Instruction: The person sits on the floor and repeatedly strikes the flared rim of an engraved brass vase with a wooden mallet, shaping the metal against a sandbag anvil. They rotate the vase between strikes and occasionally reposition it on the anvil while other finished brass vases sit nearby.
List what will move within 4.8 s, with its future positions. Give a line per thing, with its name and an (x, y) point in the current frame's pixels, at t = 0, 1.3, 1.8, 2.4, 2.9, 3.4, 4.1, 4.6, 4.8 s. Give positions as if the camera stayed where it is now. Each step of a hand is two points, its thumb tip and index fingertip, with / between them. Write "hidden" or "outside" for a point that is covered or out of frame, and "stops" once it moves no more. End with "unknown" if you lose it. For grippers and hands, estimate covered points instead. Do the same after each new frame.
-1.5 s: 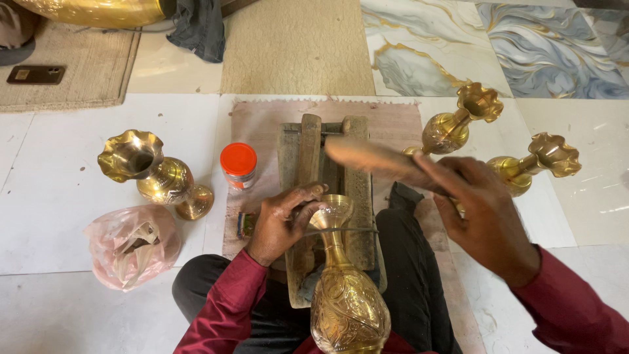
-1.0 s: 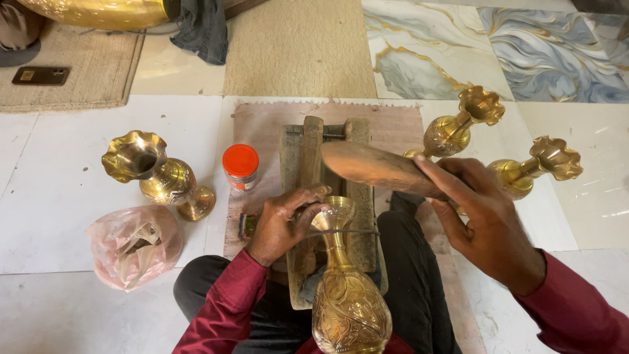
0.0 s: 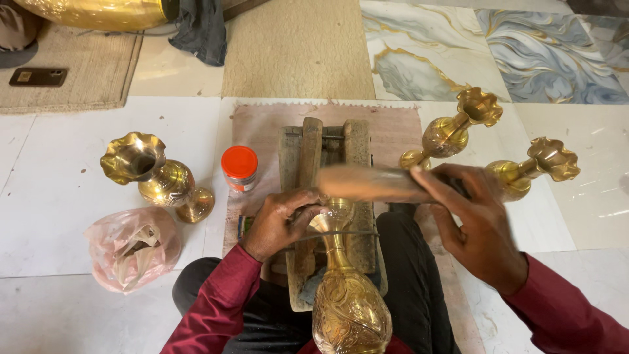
wooden mallet stick: (403, 186) (407, 202) (390, 173) (397, 180) (380, 184) (391, 187) (392, 189) (404, 194) (399, 213)
small metal chisel: (316, 202) (312, 205) (300, 208) hidden hidden hidden hidden (307, 203) (317, 194)
left hand: (320, 212)/(321, 197) (311, 215)/(312, 202) (307, 213)/(306, 197) (309, 215)/(311, 204) (308, 217)/(312, 204) (308, 217)/(311, 205) (305, 219)/(308, 203) (310, 212)/(310, 203) (317, 209)/(320, 197)
right hand: (436, 204)/(417, 171) (421, 221)/(397, 188) (421, 199)/(385, 163) (417, 200)/(372, 177) (422, 198)/(379, 177) (418, 205)/(382, 174) (416, 202)/(385, 181) (426, 221)/(405, 185) (420, 233)/(405, 196)

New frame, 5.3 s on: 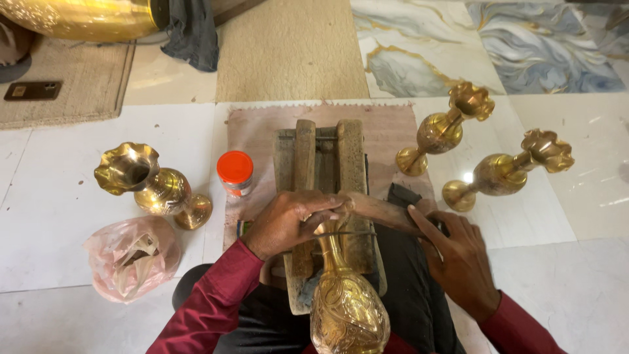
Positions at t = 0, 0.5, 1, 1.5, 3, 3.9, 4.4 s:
wooden mallet stick: (408, 220) (411, 210) (421, 213) (426, 210) (410, 212) (406, 209) (398, 207)
left hand: (331, 219)/(345, 198) (327, 222)/(347, 199) (323, 223)/(347, 204) (318, 222)/(342, 199) (317, 221)/(332, 204) (312, 221)/(320, 211) (307, 224)/(318, 214)
right hand: (425, 240)/(413, 207) (433, 232)/(418, 201) (445, 230)/(429, 204) (446, 229)/(438, 198) (437, 232)/(426, 198) (431, 228)/(415, 195) (426, 223)/(406, 194)

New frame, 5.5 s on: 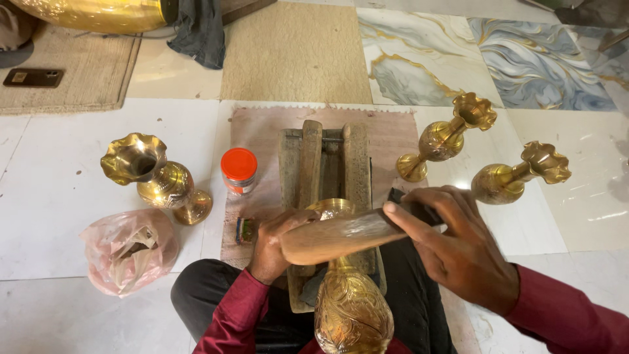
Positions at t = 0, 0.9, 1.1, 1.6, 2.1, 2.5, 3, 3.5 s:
wooden mallet stick: (378, 226) (372, 223) (380, 212) (366, 218) (376, 208) (390, 225) (398, 221) (438, 184)
small metal chisel: hidden hidden hidden hidden (285, 241) (303, 192) (356, 182) (356, 180)
left hand: (310, 239)/(311, 217) (301, 233)/(309, 223) (300, 234)/(302, 224) (294, 243)/(312, 234) (297, 232)/(289, 237) (316, 198)/(308, 188) (350, 203)/(359, 182) (351, 198)/(364, 172)
right hand: (415, 227)/(379, 207) (408, 224)/(369, 208) (409, 222)/(368, 202) (402, 224)/(361, 204) (407, 223)/(370, 197) (408, 253)/(405, 213) (420, 248)/(414, 212) (446, 205)/(452, 165)

